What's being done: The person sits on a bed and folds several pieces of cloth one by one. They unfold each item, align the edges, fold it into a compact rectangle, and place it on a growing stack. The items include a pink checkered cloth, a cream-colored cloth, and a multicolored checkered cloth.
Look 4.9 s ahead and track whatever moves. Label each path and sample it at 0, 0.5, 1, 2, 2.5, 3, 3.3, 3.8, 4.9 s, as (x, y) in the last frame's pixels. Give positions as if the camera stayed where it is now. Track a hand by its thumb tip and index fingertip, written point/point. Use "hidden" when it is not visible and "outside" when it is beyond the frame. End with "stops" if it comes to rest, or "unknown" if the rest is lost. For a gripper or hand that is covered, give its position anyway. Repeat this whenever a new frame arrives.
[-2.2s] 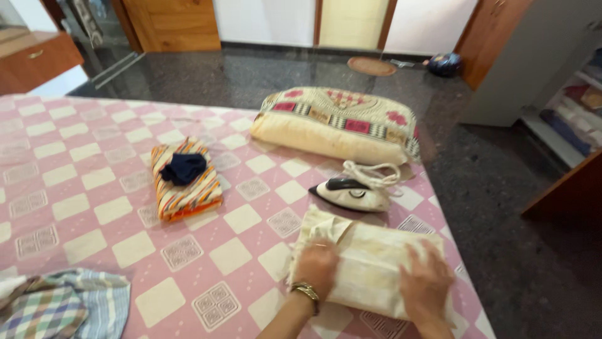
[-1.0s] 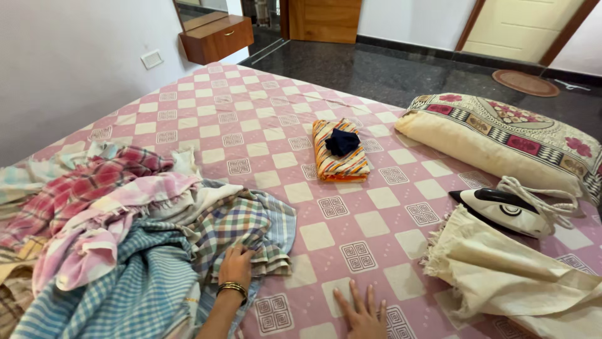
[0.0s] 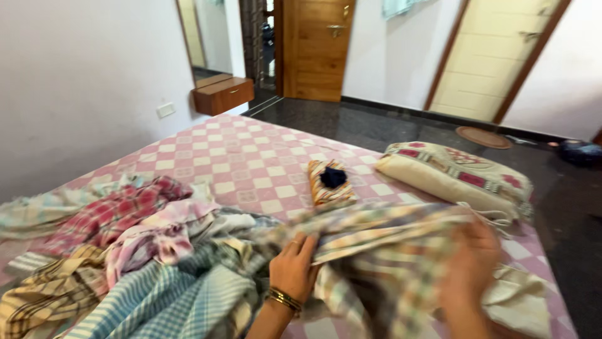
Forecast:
multicolored checkered cloth: (386, 259) outside (503, 331) outside outside (335, 336) outside outside outside
teal and white gingham cloth: (165, 303) (165, 303) (165, 303) (194, 333) (163, 330) (253, 302) stops
left hand: (318, 262)/(315, 238) (465, 265)/(474, 248) (444, 324)/(437, 294) (274, 308)/(282, 291) (221, 308)/(212, 270) (343, 313)/(348, 308) outside (528, 314)/(532, 318) (433, 336)/(454, 326)
right hand: (457, 228)/(462, 214) (501, 328)/(541, 282) (570, 264)/(555, 248) outside/(418, 338) outside (385, 306)/(375, 292) (534, 321)/(516, 303) outside/(551, 320) outside

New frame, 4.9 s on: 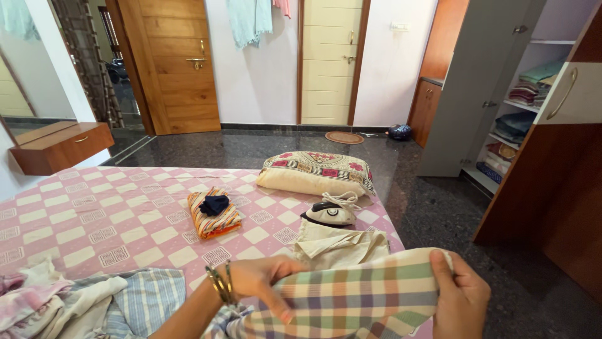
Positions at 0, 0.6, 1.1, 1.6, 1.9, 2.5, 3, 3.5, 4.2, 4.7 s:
multicolored checkered cloth: (357, 301) (356, 233) (336, 281) (354, 294) (338, 273) (333, 270) (330, 300) (317, 291) (334, 314) (322, 304)
left hand: (288, 317)/(307, 301) (268, 159)/(270, 147) (317, 226)/(317, 235) (325, 284)/(318, 284) (260, 217)/(257, 210) (262, 261)/(249, 248) (321, 255)/(312, 261) (219, 242)/(218, 237) (332, 290)/(327, 297) (253, 260)/(251, 259)
right hand: (440, 250)/(427, 251) (529, 184)/(516, 188) (386, 220)/(383, 208) (417, 250)/(404, 246) (429, 247)/(421, 242) (424, 196)/(425, 196) (368, 245)/(366, 239) (423, 254)/(419, 251) (378, 282)/(380, 282) (407, 275)/(402, 273)

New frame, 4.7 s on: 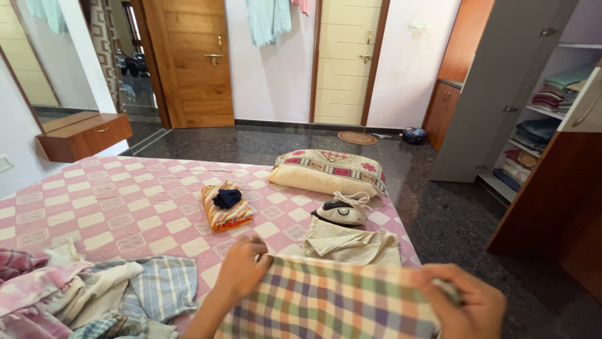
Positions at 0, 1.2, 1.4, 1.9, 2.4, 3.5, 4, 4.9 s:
multicolored checkered cloth: (334, 301) (341, 291) (322, 278) (384, 268) (359, 290) (379, 275) (387, 292) (312, 276)
left hand: (267, 255)/(265, 255) (328, 269)/(319, 271) (275, 236)/(273, 236) (271, 240)/(272, 236) (333, 242)/(322, 260) (291, 248)/(301, 228) (343, 302)/(343, 282) (196, 218)/(200, 193)
right hand: (421, 277)/(415, 275) (372, 253)/(376, 249) (405, 251)/(411, 247) (549, 221)/(548, 230) (391, 255)/(404, 256) (472, 243)/(482, 236) (420, 246)/(426, 235) (419, 244)/(431, 250)

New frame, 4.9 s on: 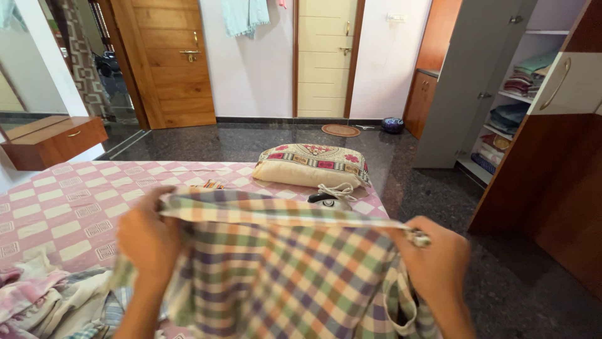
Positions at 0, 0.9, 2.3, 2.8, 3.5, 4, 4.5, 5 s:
multicolored checkered cloth: (292, 268) (248, 295) outside outside (338, 335) outside outside (307, 309)
left hand: (170, 217)/(173, 191) (212, 190)/(218, 188) (265, 335)/(271, 336) outside outside/(290, 334) outside outside (240, 270)/(235, 274)
right hand: (396, 229)/(407, 234) outside outside outside/(294, 337) (392, 246)/(396, 244) (361, 247)/(367, 248) (367, 245)/(371, 247) (392, 218)/(394, 219)

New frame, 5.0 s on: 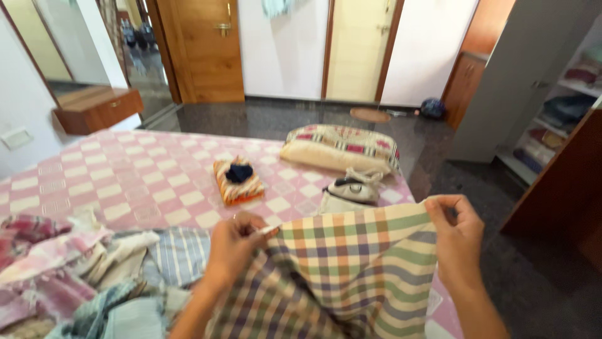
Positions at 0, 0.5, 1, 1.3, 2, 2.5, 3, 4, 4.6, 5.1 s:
multicolored checkered cloth: (339, 278) (392, 262) (410, 309) (409, 308) (382, 286) (309, 172) (334, 179) (351, 206) (320, 278) (338, 286)
left hand: (275, 236)/(270, 238) (374, 304)/(364, 295) (390, 306)/(376, 297) (365, 307)/(358, 299) (306, 252)/(305, 256) (257, 52)/(249, 51) (240, 91)/(234, 98) (272, 158)/(256, 153) (338, 241)/(334, 243) (259, 285)/(259, 268)
right hand: (435, 199)/(436, 200) (460, 156)/(461, 156) (490, 211)/(488, 211) (500, 206)/(499, 201) (479, 210)/(481, 212) (525, 97)/(517, 106) (501, 99)/(503, 95) (484, 166)/(476, 169) (348, 247)/(344, 225) (423, 246)/(429, 239)

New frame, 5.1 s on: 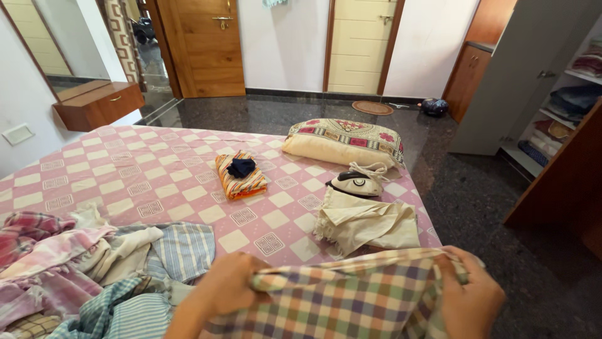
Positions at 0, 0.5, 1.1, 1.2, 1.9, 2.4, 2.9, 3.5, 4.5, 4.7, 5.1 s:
multicolored checkered cloth: (348, 299) (372, 206) (314, 295) (315, 297) (318, 291) (314, 290) (314, 287) (317, 285) (308, 287) (317, 283) (318, 279)
left hand: (268, 299)/(267, 282) (218, 186)/(220, 161) (236, 336)/(234, 322) outside/(281, 328) outside outside (313, 338)/(311, 332) (287, 328)/(278, 334) outside/(319, 332) outside/(268, 338) outside
right hand: (434, 256)/(439, 248) (500, 155)/(510, 155) (402, 302)/(411, 301) (398, 303)/(407, 303) (407, 300)/(416, 299) (403, 296)/(412, 294) (410, 298)/(419, 296) (410, 316)/(413, 311) (349, 326)/(351, 319) (379, 303)/(381, 295) (368, 297)/(370, 291)

